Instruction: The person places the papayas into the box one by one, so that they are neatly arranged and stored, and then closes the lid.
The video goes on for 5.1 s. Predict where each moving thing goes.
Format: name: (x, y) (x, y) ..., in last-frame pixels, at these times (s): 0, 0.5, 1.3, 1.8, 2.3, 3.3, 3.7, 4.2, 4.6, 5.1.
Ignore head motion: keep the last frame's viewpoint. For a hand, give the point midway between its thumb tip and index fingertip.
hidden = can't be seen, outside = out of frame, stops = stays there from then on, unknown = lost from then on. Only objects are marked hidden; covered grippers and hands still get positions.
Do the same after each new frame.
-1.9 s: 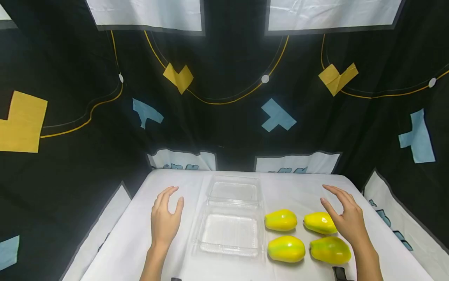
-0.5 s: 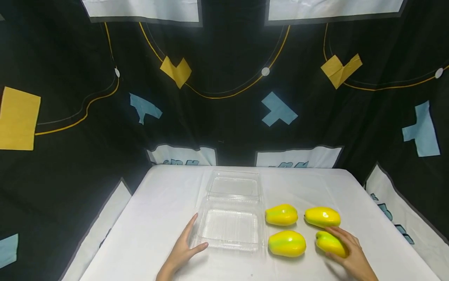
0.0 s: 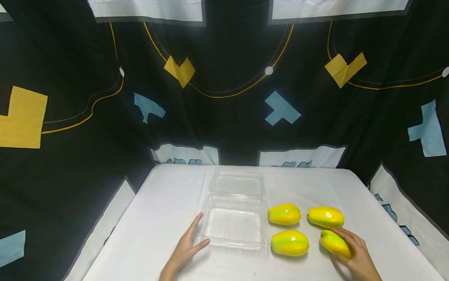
yellow-green papaya: (336, 244) (336, 244) (309, 214) (268, 193) (230, 196) (217, 207) stops
right hand: (325, 239) (325, 238) (300, 208) (261, 189) (222, 194) (208, 202) (209, 203) (209, 205) (210, 203) (221, 201)

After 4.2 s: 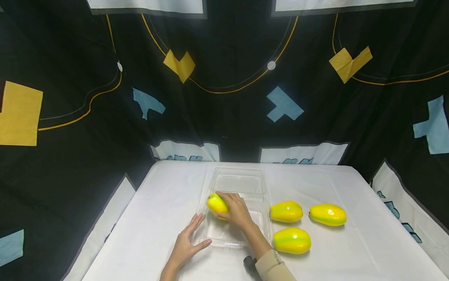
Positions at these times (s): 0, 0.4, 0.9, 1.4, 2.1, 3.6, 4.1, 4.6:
yellow-green papaya: (292, 241) (292, 241) (292, 241) (292, 241) (291, 240) (295, 238) (283, 222) (256, 208)
right hand: (210, 203) (211, 201) (223, 199) (264, 206) (279, 232) (287, 232) (277, 218) (252, 206)

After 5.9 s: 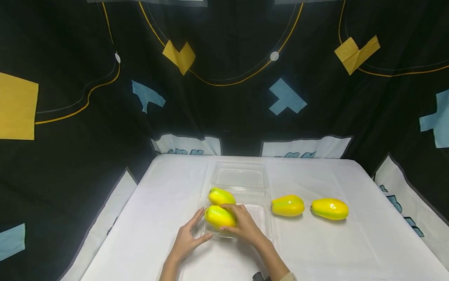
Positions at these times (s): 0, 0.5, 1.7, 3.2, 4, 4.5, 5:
right hand: (215, 215) (214, 217) (224, 208) (315, 198) (316, 205) stops

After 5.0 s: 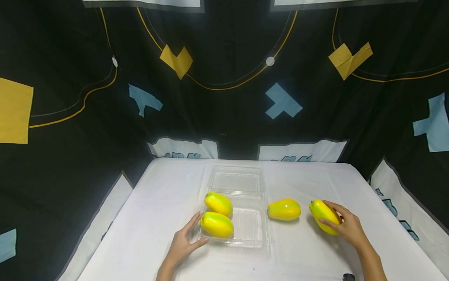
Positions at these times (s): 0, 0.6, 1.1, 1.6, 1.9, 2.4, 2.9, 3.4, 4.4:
yellow-green papaya: (326, 217) (322, 206) (307, 197) (275, 193) (257, 196) (246, 203) (246, 206) stops
right hand: (315, 208) (313, 199) (298, 192) (268, 190) (250, 193) (239, 200) (238, 203) (237, 205) (247, 201)

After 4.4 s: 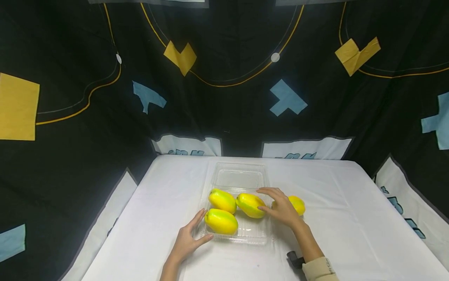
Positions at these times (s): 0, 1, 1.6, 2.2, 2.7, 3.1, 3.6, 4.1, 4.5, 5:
yellow-green papaya: (295, 205) (288, 206) (289, 205) (291, 205) (293, 209) (289, 203) (269, 204) (254, 215) (252, 220) (252, 223)
right hand: (252, 199) (275, 202) (278, 205) (282, 204) (283, 205) (280, 201) (262, 203) (247, 215) (244, 220) (243, 222)

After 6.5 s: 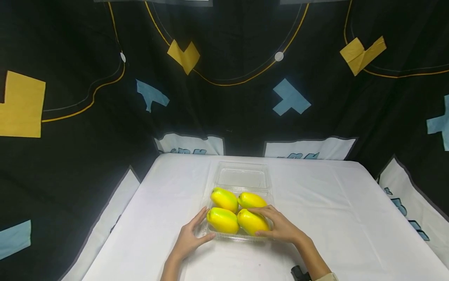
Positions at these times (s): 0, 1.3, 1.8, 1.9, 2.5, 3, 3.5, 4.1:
clear plastic box lid: (242, 176) (242, 176) (242, 176) (243, 176) (243, 166) (244, 162) (244, 165) (242, 177)
left hand: (206, 219) (208, 161) (210, 173) (211, 173) (211, 160) (209, 147) (205, 147) (204, 161)
right hand: (246, 220) (266, 162) (263, 174) (263, 175) (265, 163) (270, 152) (271, 153) (274, 168)

